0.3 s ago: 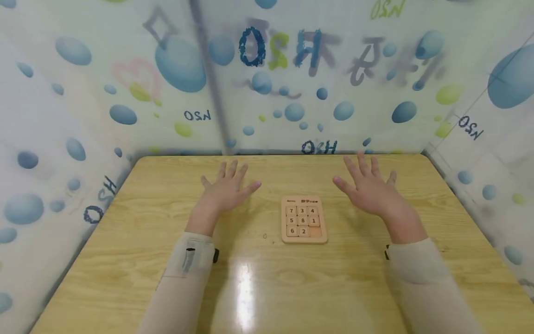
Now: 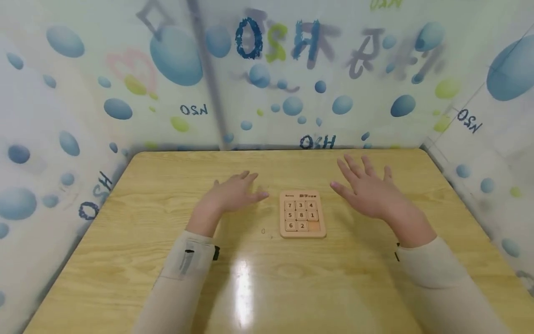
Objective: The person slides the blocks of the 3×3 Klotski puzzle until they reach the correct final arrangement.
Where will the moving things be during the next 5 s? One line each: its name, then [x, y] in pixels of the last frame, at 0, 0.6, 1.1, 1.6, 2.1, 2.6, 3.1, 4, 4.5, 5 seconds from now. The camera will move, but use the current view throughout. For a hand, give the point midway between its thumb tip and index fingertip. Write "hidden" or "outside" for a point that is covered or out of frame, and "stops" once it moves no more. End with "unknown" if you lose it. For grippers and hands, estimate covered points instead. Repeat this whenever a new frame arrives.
left hand: [257, 181] [284, 208] [284, 211] [284, 212] [285, 212] [284, 211] [289, 209] [314, 230] [312, 235] unknown
right hand: [329, 171] [313, 217] [314, 224] [311, 212] stops

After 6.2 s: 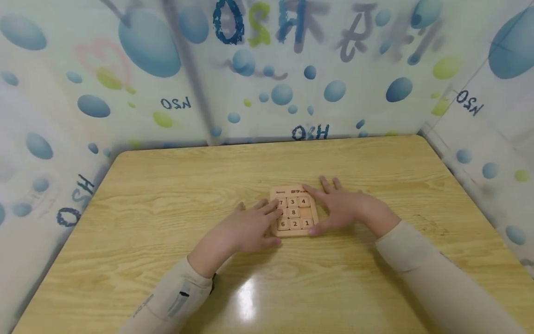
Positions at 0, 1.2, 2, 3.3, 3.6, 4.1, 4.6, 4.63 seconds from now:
wooden number tile 1: [307, 223] [307, 223] [307, 223] hidden [296, 222] [294, 223] hidden hidden
wooden number tile 2: [295, 224] hidden [293, 223] [292, 212] stops

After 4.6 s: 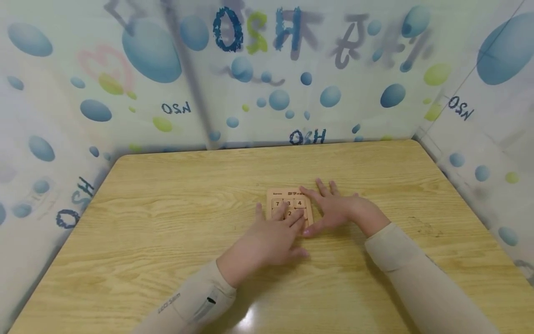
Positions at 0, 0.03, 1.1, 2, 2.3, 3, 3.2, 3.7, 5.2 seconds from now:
wooden number tile 1: hidden hidden [291, 224] hidden hidden [291, 224] [291, 224] [290, 220] [289, 214]
wooden number tile 2: [290, 213] [290, 213] [290, 213] [298, 213] stops
left hand: [305, 235] [305, 236] [292, 230] [301, 232] unknown

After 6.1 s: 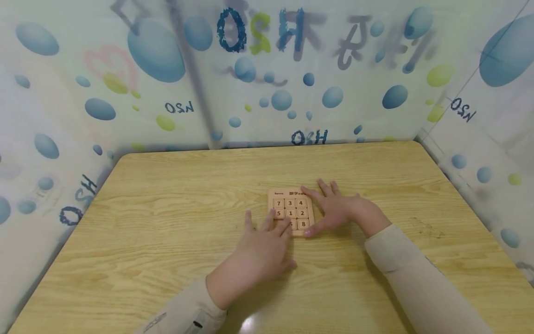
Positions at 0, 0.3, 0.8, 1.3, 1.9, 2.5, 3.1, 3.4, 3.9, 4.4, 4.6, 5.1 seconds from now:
wooden number tile 1: [290, 212] [290, 212] [290, 212] [290, 212] [290, 212] [290, 212] [289, 213] [282, 213] [279, 213] hidden hidden hidden
wooden number tile 5: [279, 213] [279, 213] [278, 215] [279, 219] [279, 224] hidden hidden hidden [279, 224] stops
left hand: [291, 245] [291, 244] [281, 232] unknown

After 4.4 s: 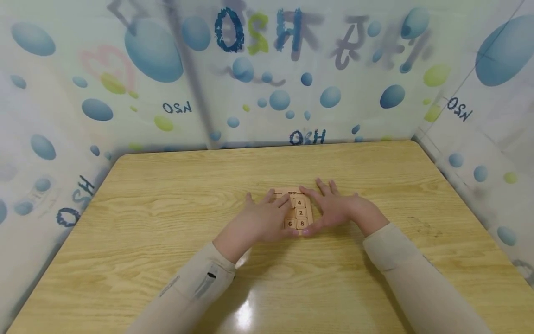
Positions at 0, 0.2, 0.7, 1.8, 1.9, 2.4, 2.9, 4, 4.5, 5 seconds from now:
wooden number tile 3: [289, 202] [289, 205] [289, 212] [289, 213] [289, 213] [289, 213] [289, 213] [289, 213] [287, 212] [278, 213]
wooden number tile 7: [277, 203] [277, 203] [277, 203] hidden hidden [288, 202] stops

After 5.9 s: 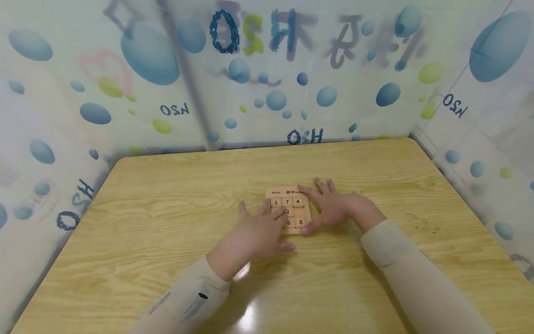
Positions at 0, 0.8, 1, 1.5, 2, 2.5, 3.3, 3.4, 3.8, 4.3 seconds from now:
left hand: [289, 229] [303, 220] [304, 226] [297, 220] [303, 218] [296, 227] [290, 221] [286, 224] [282, 228] [292, 229]

